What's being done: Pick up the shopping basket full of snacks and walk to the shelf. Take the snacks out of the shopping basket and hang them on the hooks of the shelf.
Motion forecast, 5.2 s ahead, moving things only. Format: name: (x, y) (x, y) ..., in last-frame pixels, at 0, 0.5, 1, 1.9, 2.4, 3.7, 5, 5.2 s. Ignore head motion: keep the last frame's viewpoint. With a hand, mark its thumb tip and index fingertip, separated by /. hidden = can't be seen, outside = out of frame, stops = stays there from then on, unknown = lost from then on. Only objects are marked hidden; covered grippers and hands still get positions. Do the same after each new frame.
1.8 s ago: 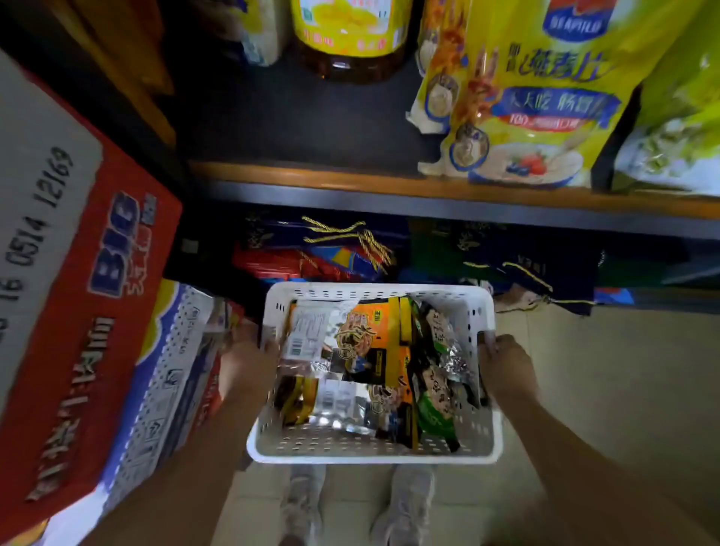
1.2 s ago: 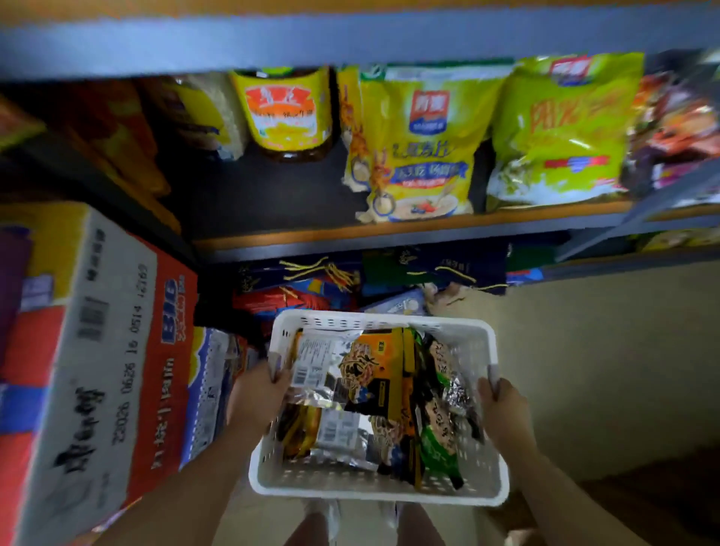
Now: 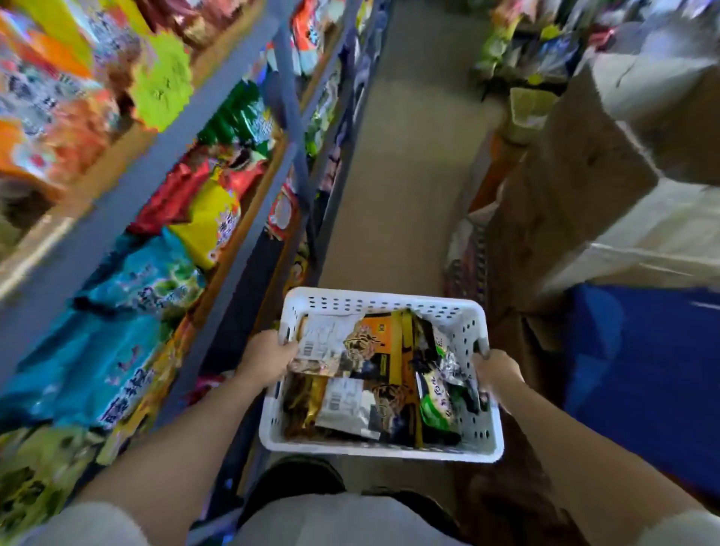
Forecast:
white plastic basket: (382, 375) (409, 195) (426, 103) (500, 22) (553, 14) (645, 126) (629, 148) (629, 148)
orange peanut packet: (349, 344) (349, 344) (349, 344) (349, 344) (349, 344) (349, 344) (639, 136) (646, 130)
green and black peanut packet: (439, 351) (439, 351) (439, 351) (439, 351) (439, 351) (439, 351) (653, 147) (654, 145)
left hand: (292, 346)/(287, 361) (354, 163)/(348, 163) (386, 76)/(380, 78) (475, 3)/(471, 4) outside (648, 102)/(645, 102) (630, 131)/(639, 134) (639, 124)/(642, 127)
right hand: (474, 355)/(477, 367) (475, 171)/(475, 185) (475, 82)/(474, 94) (542, 9)/(537, 7) (585, 13)/(580, 15) (672, 129)/(669, 133) (645, 146)/(656, 148) (651, 144)/(656, 147)

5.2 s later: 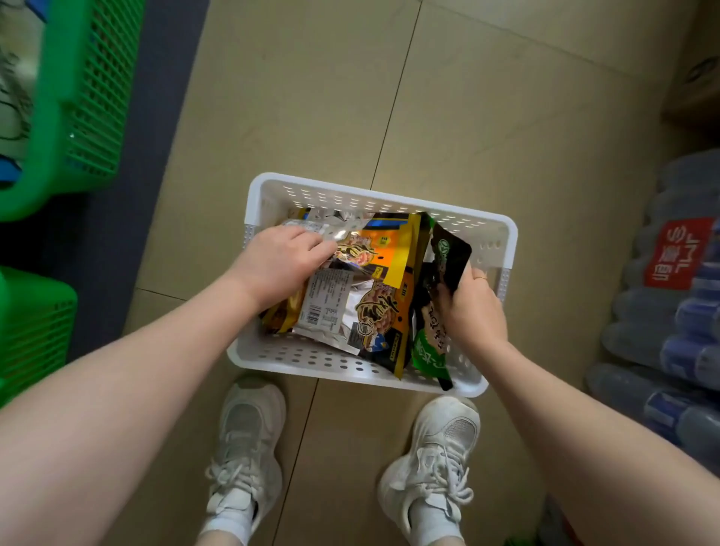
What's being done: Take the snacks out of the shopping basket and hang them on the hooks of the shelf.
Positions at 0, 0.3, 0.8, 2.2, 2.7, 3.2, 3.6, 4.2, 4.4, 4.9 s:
orange peanut packet: (347, 248) (313, 259) hidden hidden hidden hidden hidden hidden hidden hidden
green and black peanut packet: (448, 265) (477, 250) hidden hidden hidden hidden hidden hidden hidden hidden
left hand: (297, 259)/(317, 251) (258, 312)/(258, 282) unknown
right hand: (446, 282)/(453, 255) (480, 268)/(501, 265) unknown

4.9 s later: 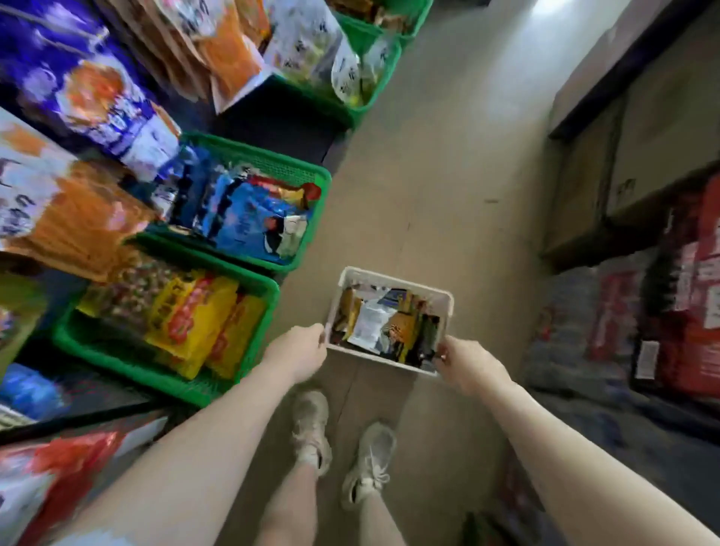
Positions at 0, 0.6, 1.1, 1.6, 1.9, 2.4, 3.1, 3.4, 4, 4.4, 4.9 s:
orange peanut packet: (379, 328) (379, 328) (373, 309) (377, 312) (377, 315) (379, 310) outside hidden hidden hidden hidden
pair of blue peanut packets: (388, 298) (388, 298) (388, 298) (393, 296) (395, 296) (417, 302) (317, 172) outside hidden hidden hidden
left hand: (324, 337)/(321, 339) (355, 321)/(355, 316) (366, 340)/(372, 315) (360, 314)/(373, 311) (349, 328)/(365, 315) (344, 317)/(363, 303) outside unknown
right hand: (434, 356)/(443, 356) (408, 318)/(409, 309) (401, 303)/(400, 303) (399, 298)/(409, 297) (398, 300)/(397, 302) (419, 285)/(415, 286) outside unknown

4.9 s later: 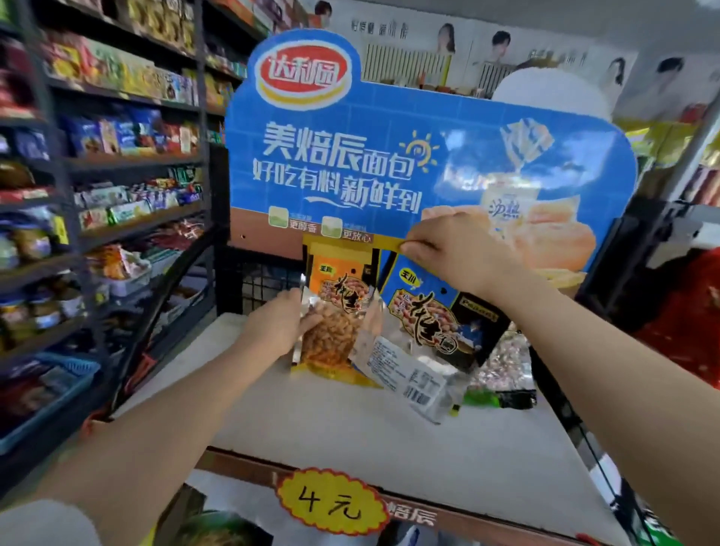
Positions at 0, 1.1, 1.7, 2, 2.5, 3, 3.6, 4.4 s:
orange peanut packet: (338, 313) (333, 331) (344, 325) (355, 328) (360, 317) stops
pair of blue peanut packets: (422, 335) (337, 327) (308, 311) (299, 307) (289, 308) stops
left hand: (318, 309)/(297, 301) (226, 309)/(223, 274) (247, 349)/(225, 288) (264, 376)/(288, 317) (286, 364)/(300, 347) outside outside outside
right hand: (402, 241)/(411, 249) (256, 232)/(257, 231) (344, 232)/(357, 224) (355, 267)/(362, 254) (374, 283)/(390, 263) outside unknown

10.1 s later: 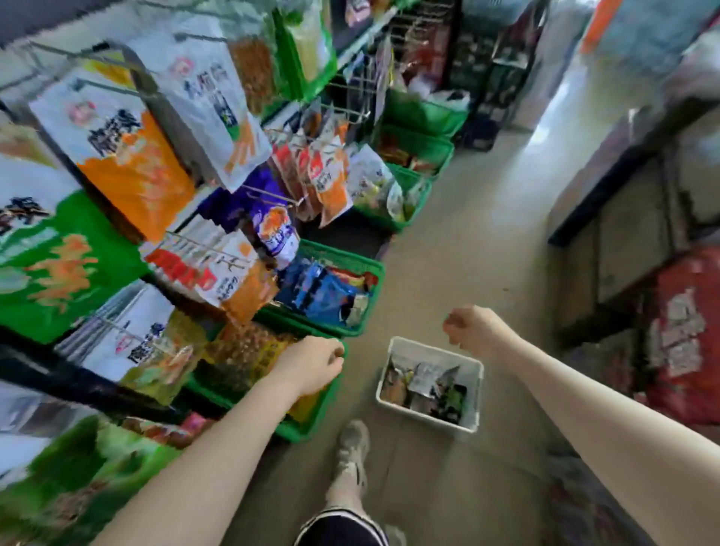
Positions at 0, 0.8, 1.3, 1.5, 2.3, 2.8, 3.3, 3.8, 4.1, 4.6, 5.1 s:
orange peanut packet: (396, 386) (396, 386) (397, 384) (406, 387) (416, 375) (405, 293) (256, 461) hidden hidden hidden hidden
blue peanut packet bunched with a green one: (433, 381) (433, 381) (440, 377) (451, 373) (451, 360) (468, 267) (334, 302) hidden hidden hidden hidden
left hand: (343, 352)/(345, 346) (407, 382)/(406, 384) (404, 391)/(401, 381) (399, 378)/(404, 366) (408, 374)/(413, 373) (400, 292)/(406, 285) outside/(193, 526) unknown
right hand: (446, 327)/(448, 338) (462, 376)/(462, 381) (459, 386)/(453, 384) (472, 379)/(465, 378) (464, 365)/(467, 365) (479, 259)/(481, 256) (326, 250)/(321, 235) unknown

